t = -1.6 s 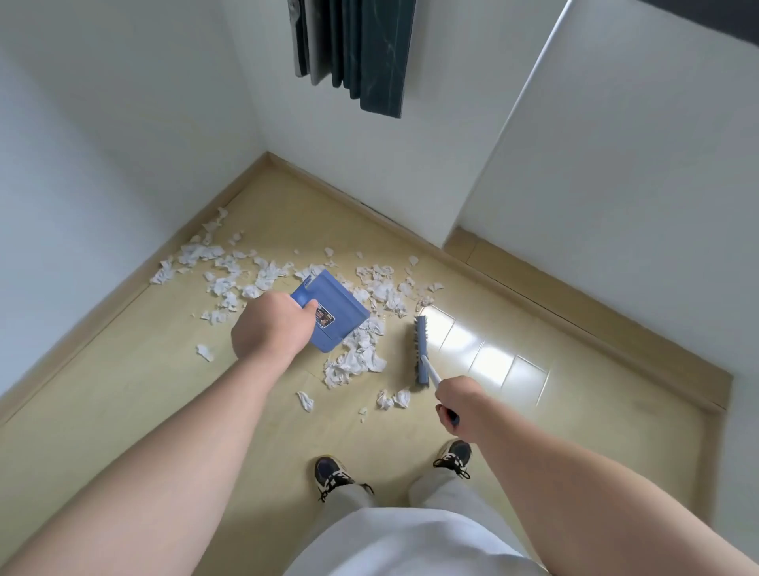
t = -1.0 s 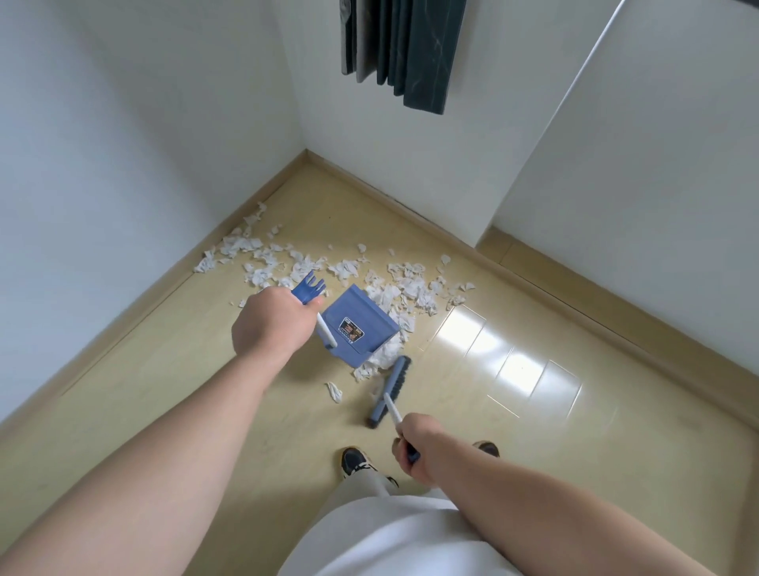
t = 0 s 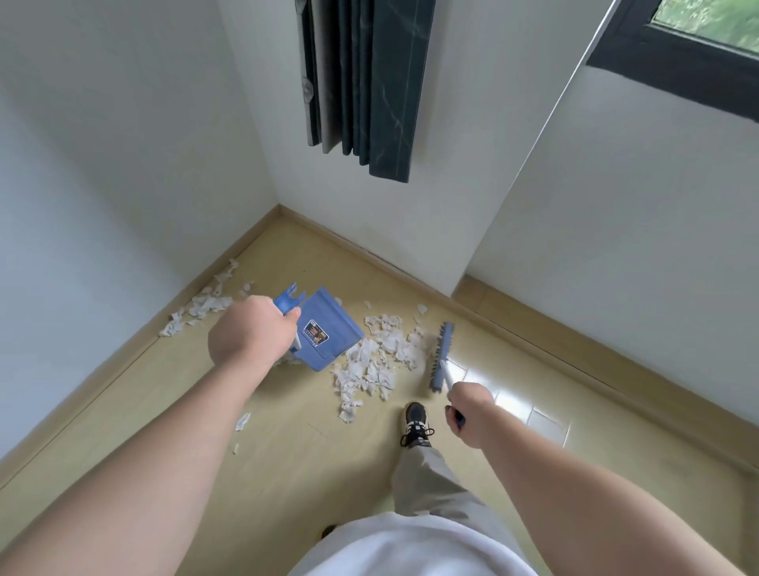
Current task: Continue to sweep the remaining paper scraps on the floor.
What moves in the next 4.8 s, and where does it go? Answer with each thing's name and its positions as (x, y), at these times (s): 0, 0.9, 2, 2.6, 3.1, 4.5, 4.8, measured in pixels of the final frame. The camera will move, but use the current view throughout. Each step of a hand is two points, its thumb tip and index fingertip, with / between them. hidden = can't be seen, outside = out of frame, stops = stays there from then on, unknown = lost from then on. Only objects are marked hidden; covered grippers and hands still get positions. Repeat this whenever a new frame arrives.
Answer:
blue long-handled dustpan: (323, 329) (316, 302) (228, 410) (198, 487) (237, 481) (208, 526) (209, 524)
blue broom with white handle: (442, 359) (373, 282) (370, 365) (334, 382) (387, 408) (264, 430) (234, 476)
bunch of white paper scraps: (371, 365) (363, 334) (269, 432) (269, 432) (269, 432) (215, 449) (186, 493)
left hand: (289, 305)/(274, 330) (276, 300)/(266, 321) (180, 417)/(165, 448) (152, 445)/(138, 471) (190, 454)/(169, 482) outside (184, 563)/outside
right hand: (459, 401)/(450, 396) (403, 302)/(399, 306) (396, 399)/(391, 397) (385, 411)/(382, 414) (403, 457)/(400, 453) (323, 503)/(318, 512) (318, 496)/(315, 505)

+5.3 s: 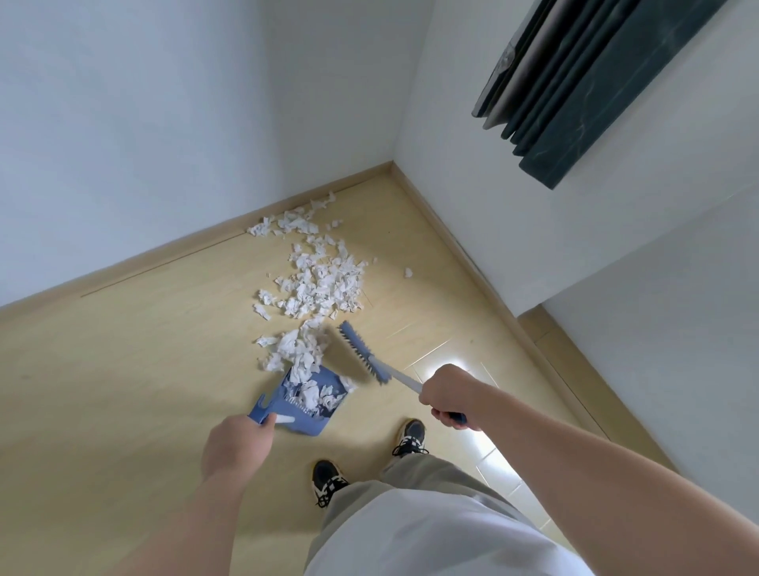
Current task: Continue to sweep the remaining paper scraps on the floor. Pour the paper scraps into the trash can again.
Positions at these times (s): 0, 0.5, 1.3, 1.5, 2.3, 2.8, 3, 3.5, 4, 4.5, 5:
blue long-handled dustpan: (308, 400) (296, 409) (288, 411) (289, 407) (304, 373) (296, 299) (265, 292) (156, 357) outside outside hidden
blue broom with white handle: (366, 355) (372, 354) (334, 347) (331, 331) (349, 329) (394, 260) (370, 266) (321, 405) outside hidden hidden
bunch of white paper scraps: (305, 371) (305, 371) (282, 380) (282, 380) (305, 361) (296, 292) (274, 284) (208, 333) outside outside hidden
left hand: (268, 415)/(261, 444) (255, 428)/(248, 457) (244, 438)/(238, 467) (246, 432)/(241, 459) (250, 415)/(243, 453) (213, 345)/(204, 385) (171, 308)/(155, 342) (27, 328)/outside outside outside unknown
right hand: (437, 403)/(433, 404) (404, 411)/(398, 413) (390, 406)/(385, 414) (387, 401)/(386, 406) (443, 383)/(439, 388) (433, 357)/(431, 359) (407, 373)/(407, 377) outside outside unknown

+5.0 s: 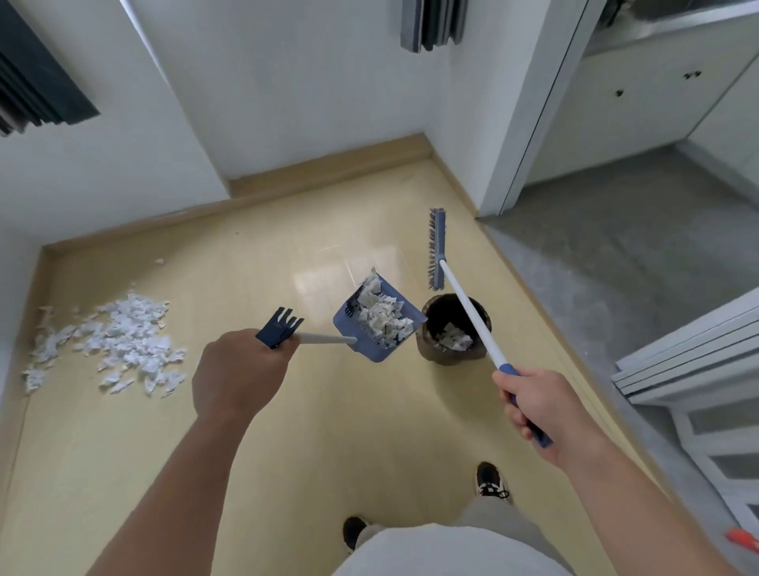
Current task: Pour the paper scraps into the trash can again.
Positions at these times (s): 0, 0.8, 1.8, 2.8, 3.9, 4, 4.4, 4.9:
blue long-handled dustpan: (378, 318) (541, 302) (524, 292) (523, 294) (533, 296) (534, 294) (536, 287) (536, 287)
blue broom with white handle: (439, 252) (612, 253) (605, 255) (601, 262) (606, 267) (607, 267) stops
bunch of white paper scraps: (383, 312) (434, 302) (449, 306) (447, 312) (445, 309) (446, 306) stops
left hand: (291, 329)/(272, 368) (475, 291)/(459, 321) (486, 279)/(464, 292) (488, 276)/(465, 288) (504, 275)/(481, 284) (504, 275)/(480, 283) (510, 270)/(483, 277) (512, 272)/(485, 277)
right hand: (496, 378)/(495, 389) (666, 371)/(676, 381) (642, 362)/(638, 368) (641, 367)/(640, 377) (645, 376)/(643, 386) (646, 377)/(645, 385) (647, 377)/(652, 387) (649, 379)/(653, 388)

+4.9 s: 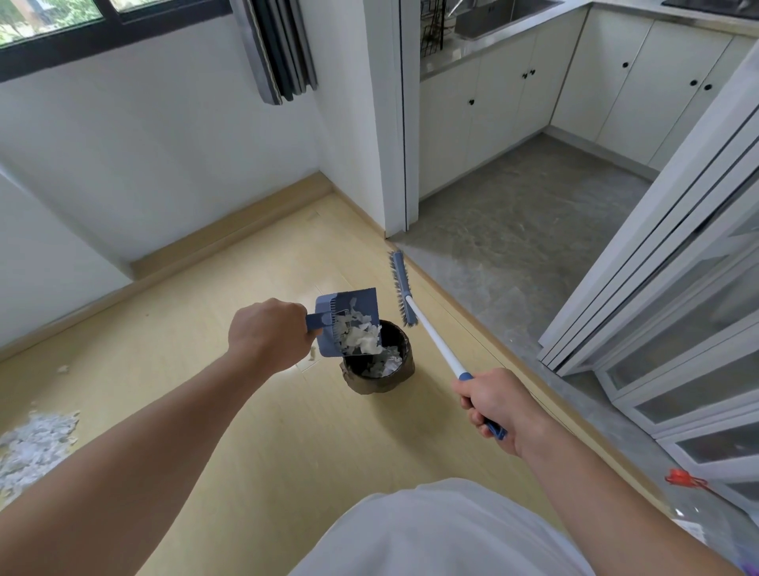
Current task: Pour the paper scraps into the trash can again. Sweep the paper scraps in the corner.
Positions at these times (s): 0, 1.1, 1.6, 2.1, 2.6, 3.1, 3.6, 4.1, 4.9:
blue long-handled dustpan: (347, 323) (348, 327) (349, 326) (351, 321) (326, 321) (195, 371) (182, 407) (181, 452) outside
blue broom with white handle: (403, 290) (398, 292) (403, 289) (401, 288) (377, 284) (251, 299) (250, 300) (241, 348) (193, 434)
bunch of white paper scraps: (358, 335) (358, 340) (378, 344) (384, 357) stops
left hand: (318, 316)/(294, 328) (325, 318)/(302, 324) (327, 314)/(301, 324) (327, 318)/(305, 323) (255, 302)/(236, 326) (121, 385)/(114, 414) (133, 434)/(128, 463) (115, 500)/(119, 538) outside
right hand: (458, 387)/(459, 397) (454, 387)/(453, 397) (456, 386)/(454, 396) (454, 383)/(452, 394) (430, 389)/(431, 398) (321, 392)/(324, 399) (280, 342)/(286, 343) (289, 363)/(296, 368) (238, 466)/(237, 462)

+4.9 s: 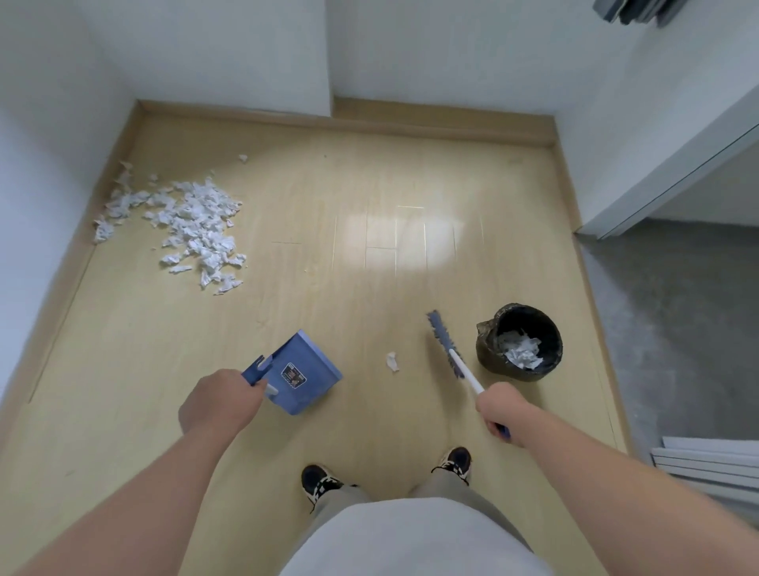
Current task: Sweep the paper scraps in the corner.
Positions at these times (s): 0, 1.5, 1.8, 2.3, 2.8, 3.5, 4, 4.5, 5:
blue long-handled dustpan: (299, 373) (87, 232) (58, 221) (28, 223) (32, 214) (20, 215) outside outside outside
blue broom with white handle: (447, 344) (192, 188) (162, 178) (159, 182) (102, 177) (44, 168) (26, 154) outside (3, 138)
bunch of white paper scraps: (210, 261) (210, 261) (210, 261) (210, 261) (71, 184) outside outside outside (24, 220)
left hand: (259, 375)/(251, 403) (24, 238)/(17, 262) outside outside (12, 228)/outside outside outside outside outside
right hand: (485, 407)/(482, 401) (218, 218)/(216, 219) (193, 207)/(191, 211) (173, 215)/(173, 217) (122, 214)/(125, 216) (94, 184)/(110, 194) (60, 189)/(82, 191) (72, 209)/(82, 216) (74, 182)/(87, 193)

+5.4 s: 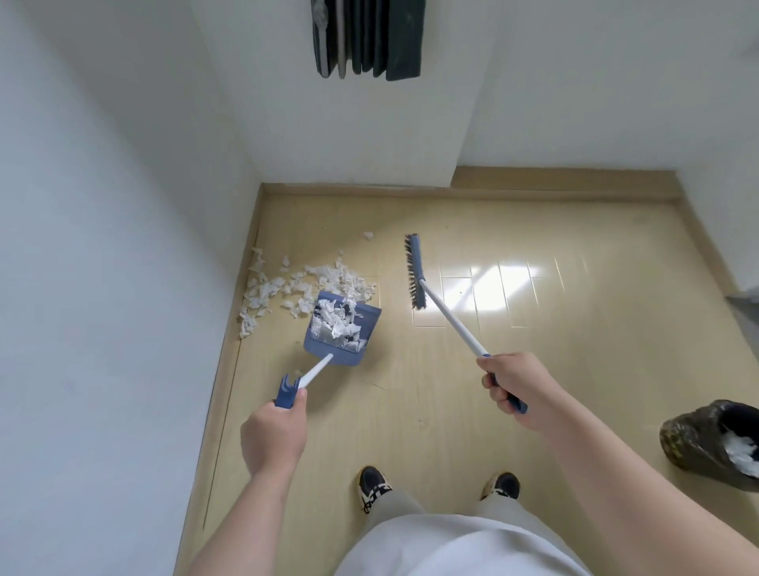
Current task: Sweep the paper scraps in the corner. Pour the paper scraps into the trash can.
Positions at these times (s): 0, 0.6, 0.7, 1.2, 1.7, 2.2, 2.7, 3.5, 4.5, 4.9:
blue long-handled dustpan: (342, 329) (477, 284) (519, 295) outside outside outside outside outside outside outside
blue broom with white handle: (416, 273) (611, 258) (668, 272) outside outside outside outside outside outside outside
bunch of white paper scraps: (337, 322) (455, 270) (491, 278) (719, 370) outside outside outside outside outside outside
left hand: (300, 388)/(297, 427) (390, 315)/(380, 355) (430, 321)/(418, 361) (668, 382)/(632, 418) outside outside outside outside outside outside
right hand: (483, 368)/(479, 372) (644, 404)/(644, 405) (689, 424)/(685, 424) outside outside outside outside outside outside outside

